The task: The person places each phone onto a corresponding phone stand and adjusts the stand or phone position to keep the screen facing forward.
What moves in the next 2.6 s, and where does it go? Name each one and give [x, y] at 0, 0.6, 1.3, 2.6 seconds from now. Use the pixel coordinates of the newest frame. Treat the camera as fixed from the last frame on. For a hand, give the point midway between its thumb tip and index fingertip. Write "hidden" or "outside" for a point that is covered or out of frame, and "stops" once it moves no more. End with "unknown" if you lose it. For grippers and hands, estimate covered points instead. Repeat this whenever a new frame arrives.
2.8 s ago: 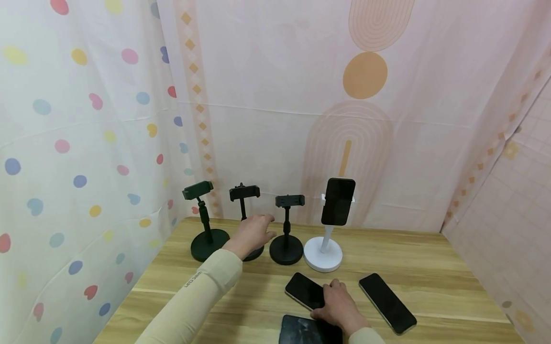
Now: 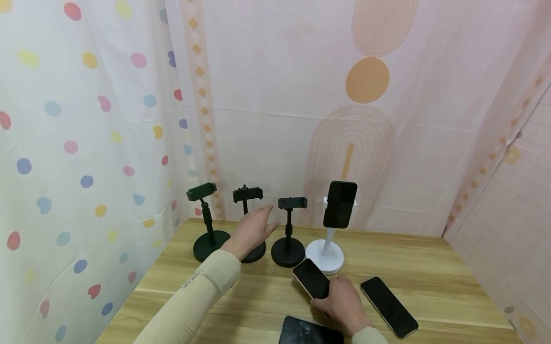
black smartphone with light edge: [313, 281] [312, 266] [310, 246] hidden
left hand: [264, 214] [269, 202] [274, 204] unknown
right hand: [309, 293] [307, 278] [301, 258] unknown

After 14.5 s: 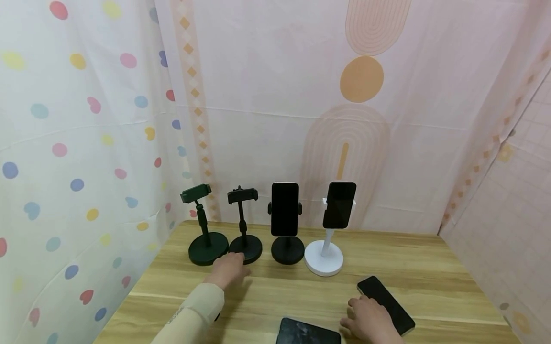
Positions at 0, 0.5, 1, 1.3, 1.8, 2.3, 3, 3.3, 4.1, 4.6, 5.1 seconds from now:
black phone stand: [243, 226] [243, 226] [243, 226] [242, 226] [243, 226] [243, 227] [246, 237] [252, 242] [283, 258] [306, 264] [311, 262]
left hand: [235, 264] [232, 249] [231, 229] [232, 225] [233, 224] [233, 226] [237, 237] [243, 241] [271, 254] [295, 261] [301, 258]

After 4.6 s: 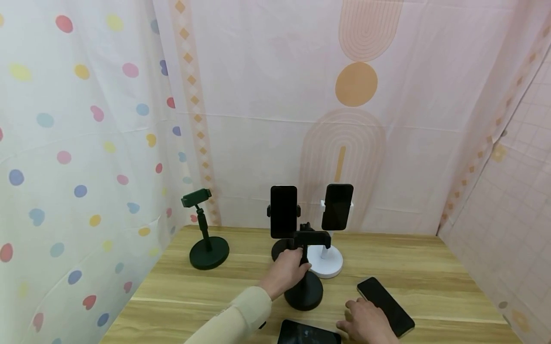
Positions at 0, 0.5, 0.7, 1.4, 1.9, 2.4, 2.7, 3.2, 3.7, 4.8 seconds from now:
black smartphone: [387, 306] [387, 306] [387, 306] [387, 306] [387, 306] [387, 306] [387, 306] [387, 306] [377, 296] [381, 301]
black phone stand: [306, 266] [310, 263] [313, 261] [315, 249] stops
left hand: [295, 263] [301, 260] [302, 257] [306, 248] stops
right hand: [328, 316] [327, 317] [327, 317] [328, 319] [329, 320] [332, 319] [339, 314] [348, 309] [360, 302] [372, 311]

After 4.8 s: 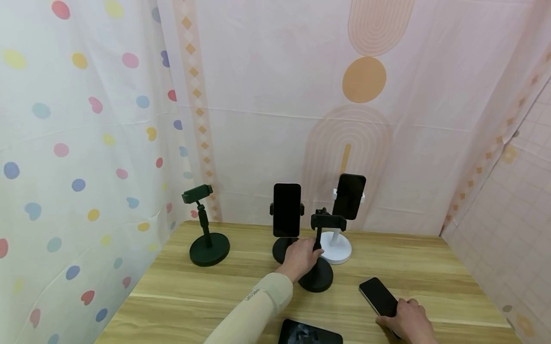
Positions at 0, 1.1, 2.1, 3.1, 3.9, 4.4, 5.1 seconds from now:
black smartphone: [385, 303] [385, 304] [385, 304] [383, 300] [382, 297] [382, 296] [381, 292]
left hand: [307, 249] [307, 248] [307, 249] [307, 251] [308, 244] [305, 221] [316, 220]

